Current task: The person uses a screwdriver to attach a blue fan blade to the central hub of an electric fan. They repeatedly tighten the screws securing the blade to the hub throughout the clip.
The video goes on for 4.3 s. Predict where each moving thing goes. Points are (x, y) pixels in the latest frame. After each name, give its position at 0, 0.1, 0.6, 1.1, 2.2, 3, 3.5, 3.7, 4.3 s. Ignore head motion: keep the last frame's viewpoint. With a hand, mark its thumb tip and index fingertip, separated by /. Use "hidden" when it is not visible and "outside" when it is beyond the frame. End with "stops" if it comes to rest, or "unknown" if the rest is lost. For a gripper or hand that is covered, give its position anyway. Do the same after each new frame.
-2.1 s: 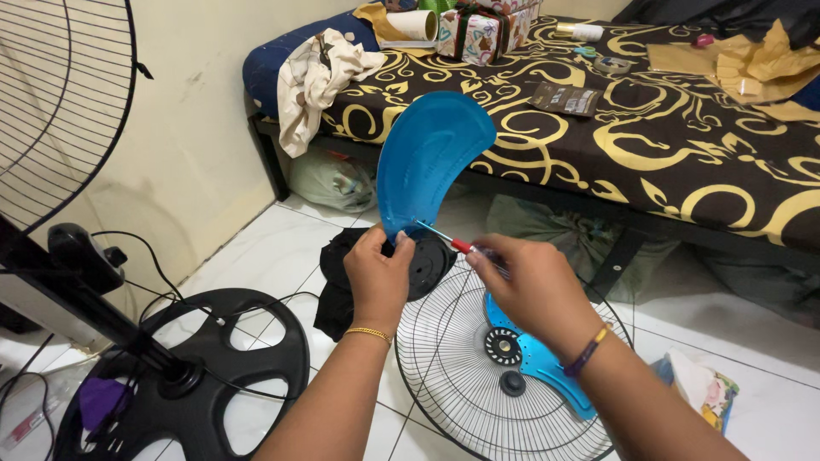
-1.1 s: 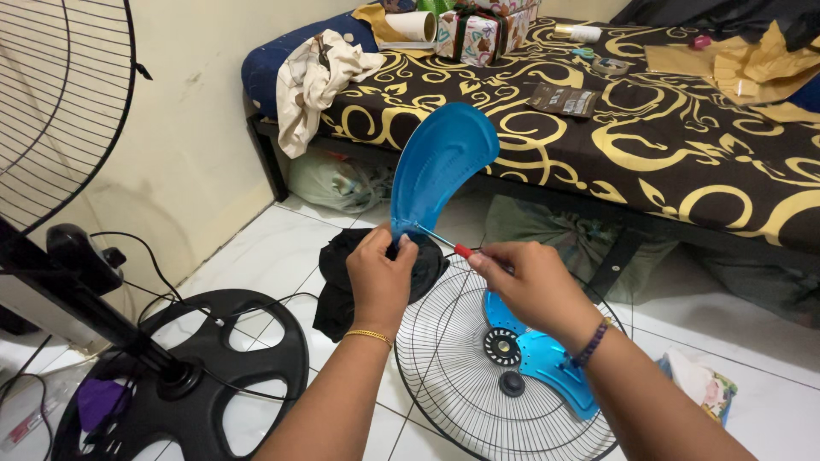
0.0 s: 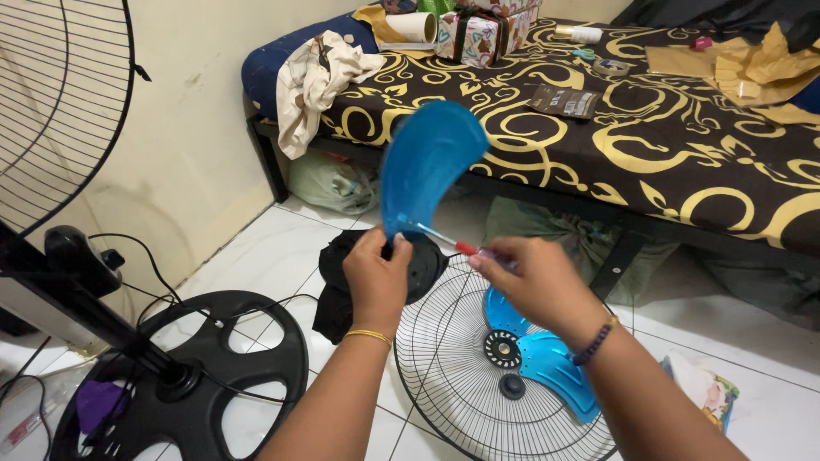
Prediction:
red-handled screwdriver: (465, 248) (480, 230) (515, 210) (519, 205) (476, 234) (475, 241) (472, 246) stops
left hand: (401, 234)/(397, 231) (389, 230)/(389, 228) (403, 235)/(408, 228) (420, 237)/(410, 222) (408, 228)/(403, 226) stops
right hand: (471, 257)/(480, 255) (486, 254)/(500, 240) (480, 250)/(507, 245) (489, 242)/(509, 230) (488, 257)/(492, 236) (481, 259)/(489, 241) (480, 264)/(483, 264) (478, 262)/(488, 248) (490, 246)/(478, 273)

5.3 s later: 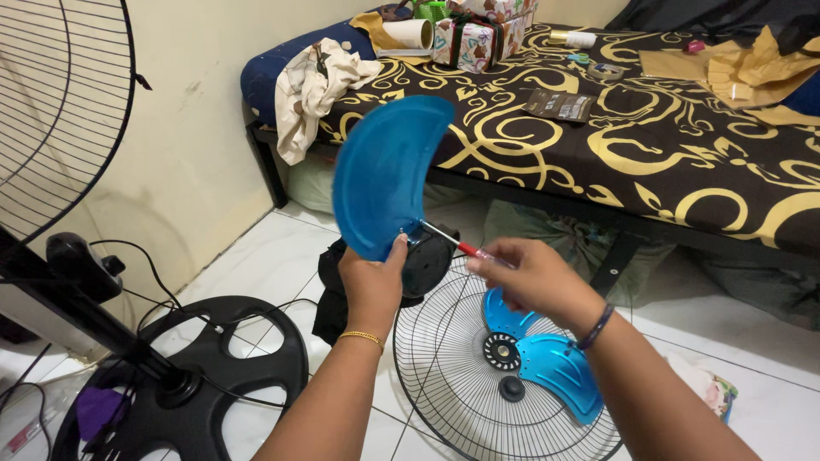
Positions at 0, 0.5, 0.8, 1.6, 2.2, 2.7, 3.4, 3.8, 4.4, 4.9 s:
red-handled screwdriver: (468, 250) (468, 251) (469, 251) (468, 258) (494, 213) (529, 213) (473, 242) (449, 260) (448, 264) (442, 263)
black fan hub with blue blade: (407, 228) (409, 230) (407, 229) (408, 232) (403, 226) (426, 228) (398, 216) (397, 221) (403, 223) (406, 223)
left hand: (404, 235)/(390, 230) (405, 238)/(396, 235) (405, 236)/(394, 230) (406, 238)/(398, 231) (395, 230)/(390, 231) (411, 233)/(409, 223) (383, 225)/(371, 208) (383, 226)/(376, 222) (392, 230)/(380, 226) (396, 231)/(390, 237)
right hand: (476, 266)/(481, 270) (477, 255)/(474, 268) (476, 264)/(476, 266) (482, 262)/(468, 278) (487, 246)/(501, 230) (493, 247)/(511, 236) (487, 269)/(488, 239) (462, 279)/(459, 250) (462, 284)/(456, 259) (472, 281)/(451, 261)

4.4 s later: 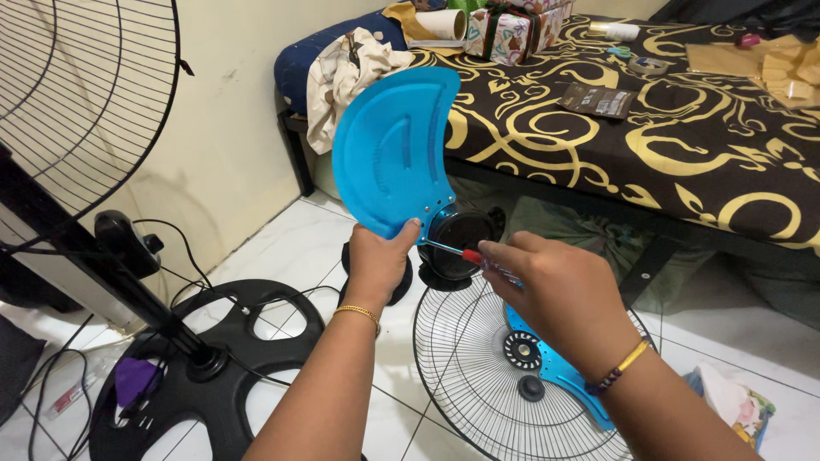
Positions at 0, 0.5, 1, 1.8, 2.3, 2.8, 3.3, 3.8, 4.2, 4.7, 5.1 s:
red-handled screwdriver: (473, 256) (467, 255) (476, 257) (476, 260) (470, 260) (476, 258) (472, 260) (475, 257) (477, 259) (473, 263) (542, 189)
black fan hub with blue blade: (429, 215) (432, 215) (434, 216) (433, 211) (435, 216) (431, 211) (434, 216) (436, 211) (438, 214) (436, 217) (415, 195)
left hand: (417, 221)/(406, 218) (421, 223)/(415, 228) (424, 224)/(416, 234) (419, 220)/(412, 232) (426, 222)/(417, 234) (418, 218)/(411, 231) (424, 224)/(421, 222) (424, 218)/(417, 221) (427, 224)/(425, 225) (427, 225)/(422, 225) (399, 204)/(397, 199)
right hand: (486, 277)/(481, 252) (497, 275)/(476, 253) (488, 261)/(495, 263) (489, 258)/(484, 272) (478, 278)/(493, 273) (481, 273)/(495, 249) (483, 264)/(493, 266) (483, 277)/(497, 269) (482, 268)/(492, 263) (478, 278)/(490, 272) (536, 228)/(559, 221)

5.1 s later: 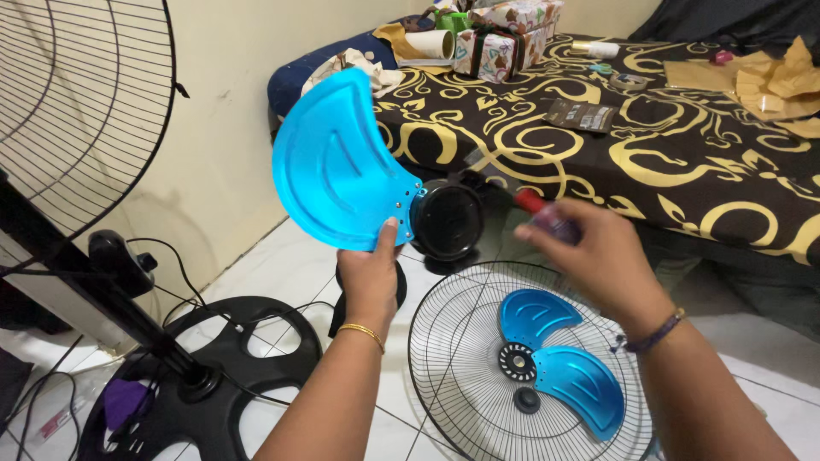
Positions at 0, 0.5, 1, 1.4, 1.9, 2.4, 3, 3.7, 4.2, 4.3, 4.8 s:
red-handled screwdriver: (529, 202) (560, 213) (569, 236) (542, 257) (572, 257) (564, 324) (543, 327) (551, 312) (579, 212) (587, 195) (553, 182)
black fan hub with blue blade: (407, 210) (453, 221) (510, 300) (499, 323) (474, 312) (466, 318) (454, 322) (455, 322) (460, 313) (460, 315) (466, 302)
blue fan blade: (534, 315) (534, 315) (534, 315) (534, 315) (534, 315) (538, 283) (531, 281) (530, 263) (521, 87) (514, 83) (477, 163)
left hand: (392, 219)/(390, 213) (430, 238)/(427, 225) (456, 270)/(412, 216) (497, 334)/(481, 291) (474, 307)/(456, 277) (465, 314)/(449, 285) (451, 320)/(437, 297) (453, 318)/(435, 291) (452, 294)/(443, 273) (455, 288)/(446, 271) (460, 266)/(450, 255)
right hand: (524, 240)/(547, 233) (519, 238)/(540, 244) (552, 286)/(581, 271) (534, 306)/(553, 292) (564, 270)/(558, 283) (549, 334)/(559, 343) (537, 343)/(553, 346) (538, 323)/(539, 324) (559, 229)/(563, 231) (563, 217)/(567, 218) (525, 214)/(530, 213)

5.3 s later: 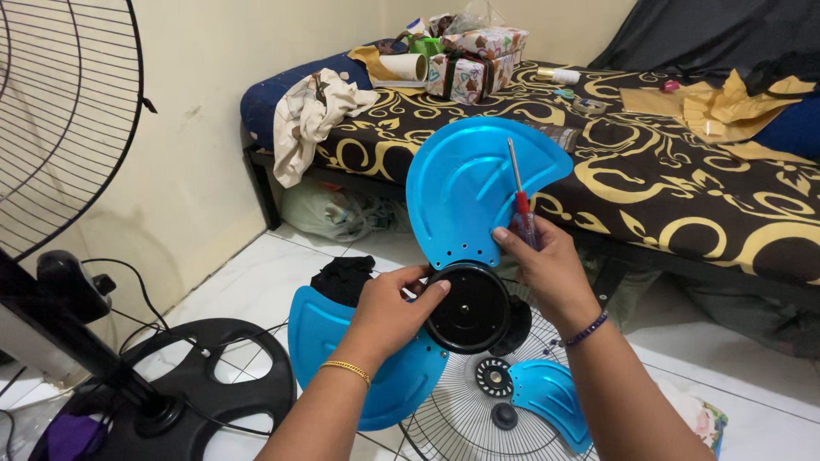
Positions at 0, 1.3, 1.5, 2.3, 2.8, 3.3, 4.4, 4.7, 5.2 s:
red-handled screwdriver: (523, 202) (517, 205) (520, 206) (500, 212) (487, 221) (485, 227) (542, 243) (526, 323) (538, 360)
black fan hub with blue blade: (448, 325) (445, 325) (444, 324) (432, 326) (442, 337) (448, 343) (425, 330) (422, 329) (432, 340)
blue fan blade: (477, 186) (471, 187) (470, 185) (447, 185) (441, 195) (434, 205) (389, 216) (378, 223) (396, 238)
left hand: (445, 287)/(436, 271) (426, 263)/(423, 293) (426, 262)/(421, 254) (421, 258)/(424, 255) (426, 263)/(429, 272) (428, 274)/(430, 283) (404, 277)/(401, 283) (399, 278)/(399, 285) (412, 289)/(409, 301)
right hand: (497, 233)/(500, 230) (491, 234)/(496, 228) (491, 233)/(498, 226) (470, 246)/(477, 238) (464, 260)/(474, 257) (464, 265)/(471, 263) (537, 256)/(529, 265) (530, 333)/(535, 327) (540, 358)/(548, 360)

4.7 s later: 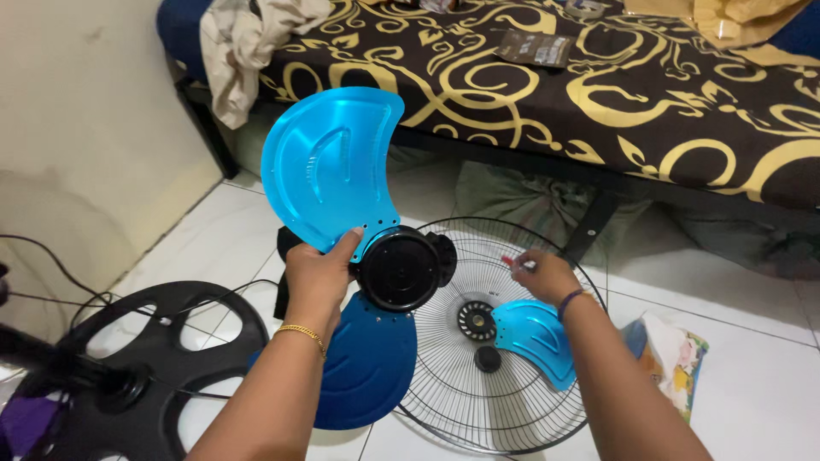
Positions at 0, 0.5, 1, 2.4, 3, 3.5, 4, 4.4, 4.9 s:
red-handled screwdriver: (510, 262) (524, 298) (518, 298) (516, 300) (520, 294) (514, 225) (474, 232) (465, 234) (453, 237)
black fan hub with blue blade: (391, 287) (404, 296) (402, 295) (396, 293) (396, 294) (398, 291) (394, 297) (394, 304) (399, 309)
blue fan blade: (329, 168) (357, 183) (356, 184) (346, 180) (346, 180) (339, 171) (334, 156) (334, 160) (348, 162)
left hand: (360, 232)/(361, 239) (378, 242)/(376, 255) (377, 242)/(376, 256) (369, 239)/(369, 249) (369, 240)/(368, 249) (366, 232)/(365, 236) (362, 229)/(361, 248) (362, 231)/(363, 241) (370, 233)/(369, 248)
right hand: (514, 273)/(519, 266) (526, 296)/(533, 296) (520, 299)/(528, 299) (521, 307)/(525, 302) (525, 299)/(530, 298) (536, 240)/(527, 230) (498, 246)/(487, 230) (489, 252)/(480, 233) (476, 253)/(467, 232)

